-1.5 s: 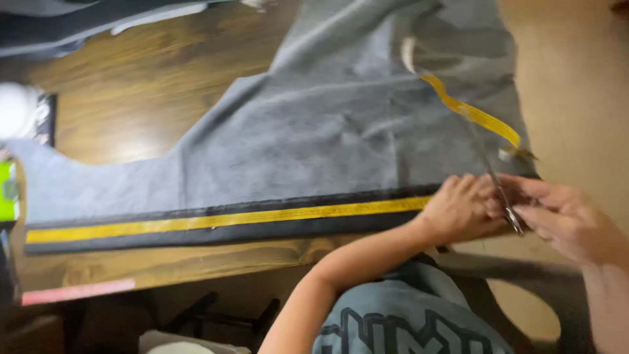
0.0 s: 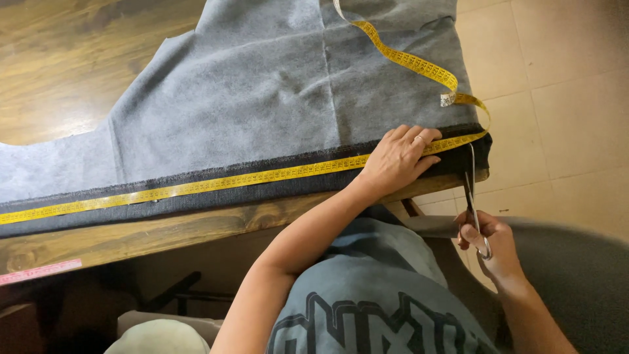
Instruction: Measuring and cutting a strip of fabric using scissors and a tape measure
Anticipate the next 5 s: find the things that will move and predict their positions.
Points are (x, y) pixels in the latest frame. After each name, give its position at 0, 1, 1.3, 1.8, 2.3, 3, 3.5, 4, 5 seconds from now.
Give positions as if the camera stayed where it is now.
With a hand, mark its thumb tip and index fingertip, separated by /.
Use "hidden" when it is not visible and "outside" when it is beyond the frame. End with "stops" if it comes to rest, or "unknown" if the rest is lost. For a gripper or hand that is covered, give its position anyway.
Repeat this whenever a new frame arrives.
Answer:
metal scissors: (473, 208) (474, 198) (470, 189) (470, 168) (475, 164) (474, 157) (504, 137) (496, 118) (483, 115)
yellow tape measure: (349, 163) (339, 167) (340, 167) (342, 166) (339, 166) (342, 164) (333, 166) (347, 163) (348, 164)
left hand: (438, 160)/(436, 138) (394, 125)/(401, 106) (398, 125)/(401, 105) (403, 131)/(403, 106) (407, 132)/(404, 108) (410, 129)/(403, 104) (396, 115)/(392, 98) (429, 147)/(411, 104) (439, 155)/(409, 99)
right hand: (464, 226)/(457, 225) (462, 212)/(456, 213) (461, 209)/(460, 215) (462, 189)/(462, 198) (476, 185)/(468, 195) (468, 180)/(475, 190) (532, 150)/(519, 166) (542, 119)/(528, 134) (521, 122)/(514, 122)

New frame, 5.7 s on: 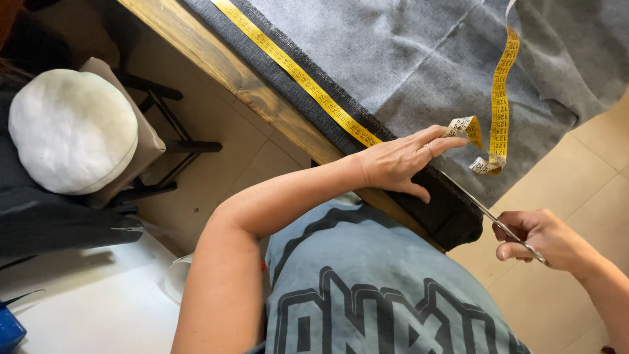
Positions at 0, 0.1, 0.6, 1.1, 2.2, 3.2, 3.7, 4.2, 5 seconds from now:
metal scissors: (487, 214) (486, 213) (485, 216) (476, 207) (453, 186) (424, 167) (416, 163) (408, 153) (380, 136)
left hand: (431, 206)/(463, 139) (430, 205)/(466, 136) (434, 9)/outside (407, 201)/(427, 192) (399, 214)/(423, 210) (362, 139)/(312, 82) (368, 162)/(312, 82) (368, 162)/(311, 82) (369, 165)/(306, 83)
right hand: (493, 252)/(513, 247) (492, 253)/(513, 247) (494, 256)/(516, 254) (488, 241)/(488, 234) (467, 220)/(470, 213) (439, 193)/(437, 188) (431, 190)/(436, 186) (423, 178)/(425, 173) (391, 160)/(391, 154)

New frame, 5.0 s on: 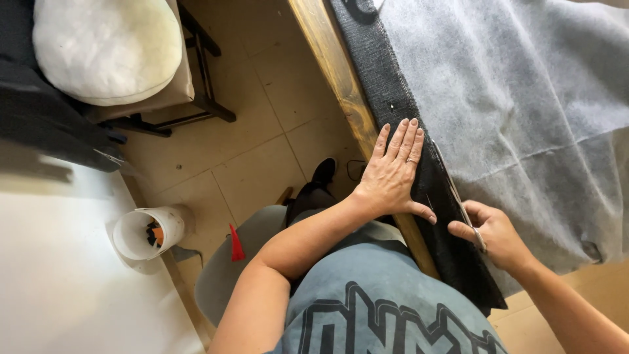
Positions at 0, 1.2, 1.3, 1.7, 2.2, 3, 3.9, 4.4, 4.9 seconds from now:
metal scissors: (462, 206) (446, 164) (445, 165) (439, 155) (437, 140) (524, 194) stops
dark denim fabric strip: (390, 96) (390, 96) (390, 96) (390, 96) (390, 96) (390, 96) (390, 96) (390, 96) (387, 110)
small sewing pin: (429, 201) hidden hidden hidden hidden (426, 202) (421, 200) (424, 200) (422, 188)
left hand: (435, 224)/(421, 130) (434, 224)/(418, 131) (433, 225)/(418, 131) (431, 224)/(417, 131) (433, 224)/(418, 131) (434, 224)/(429, 154) (418, 226)/(425, 174) (400, 200)/(424, 174) (406, 173)/(418, 177)
right hand: (449, 226)/(447, 219) (436, 182)/(444, 192) (431, 186)/(442, 195) (428, 174)/(436, 182) (426, 162)/(438, 168) (429, 212)/(432, 206) (421, 209)/(427, 208) (425, 206)/(423, 203) (419, 192)/(420, 191)

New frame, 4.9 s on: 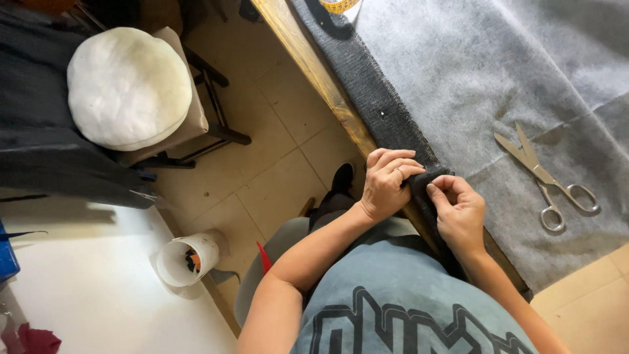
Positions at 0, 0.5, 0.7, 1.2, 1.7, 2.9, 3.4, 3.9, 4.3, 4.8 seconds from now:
metal scissors: (543, 174) (537, 171) (539, 178) (552, 239) (569, 225) (422, 135) (419, 130) (406, 114) (397, 102) (381, 80)
left hand: (411, 169)/(423, 172) (402, 154)/(403, 135) (416, 142)/(393, 89) (403, 146)/(396, 102) (384, 127)/(376, 72) (383, 128)/(356, 63) (382, 129)/(355, 65) (382, 131)/(351, 64) stops
right hand: (430, 186)/(431, 185) (543, 197)/(556, 177) (552, 217)/(556, 184) (544, 283)/(550, 246) (563, 275)/(543, 239) (426, 170)/(437, 172) (426, 165)/(439, 167) (412, 148)/(418, 150) (400, 135)/(406, 139) (385, 108)/(394, 116)

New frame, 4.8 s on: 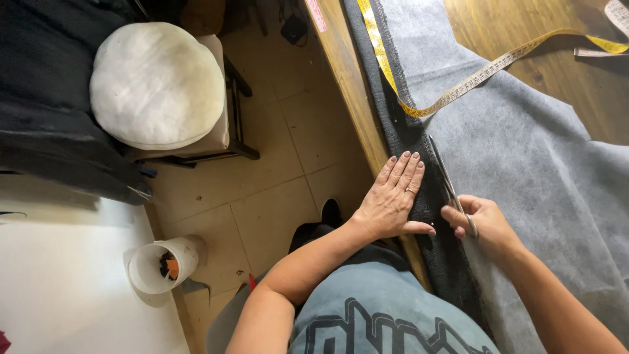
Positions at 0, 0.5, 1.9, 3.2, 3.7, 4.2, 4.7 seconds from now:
metal scissors: (452, 192) (445, 177) (439, 182) (423, 133) (416, 111) (414, 96) (408, 81)
left hand: (435, 234)/(423, 164) (435, 233)/(423, 164) (404, 148)/(392, 65) (399, 153)/(389, 65) (398, 151)/(388, 66) (392, 148)/(387, 65) (377, 63)/outside
right hand: (442, 210)/(447, 218) (431, 189)/(440, 196) (429, 206)/(446, 210) (412, 152)/(420, 159) (407, 120)/(412, 133) (401, 109)/(410, 117) (399, 99)/(407, 106)

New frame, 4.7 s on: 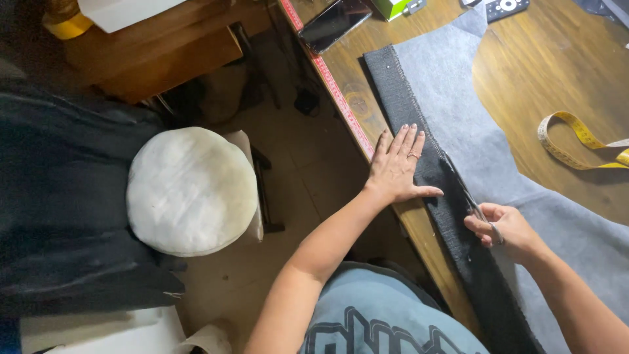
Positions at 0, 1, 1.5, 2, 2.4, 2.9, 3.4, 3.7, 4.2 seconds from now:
metal scissors: (472, 202) (450, 165) (443, 151) (435, 139) (430, 127) (426, 119) (416, 99) (411, 91) (404, 82)
left hand: (443, 193)/(421, 132) (439, 196)/(414, 129) (413, 134)/(386, 80) (412, 136)/(393, 83) (410, 136)/(390, 82) (409, 135)/(386, 79) stops
right hand: (465, 220)/(475, 226) (442, 185)/(453, 193) (438, 167)/(442, 175) (427, 152)/(436, 162) (418, 142)/(428, 150) (411, 130)/(423, 138) (401, 110)/(415, 122) (397, 103)/(409, 113) (390, 86)/(403, 101)

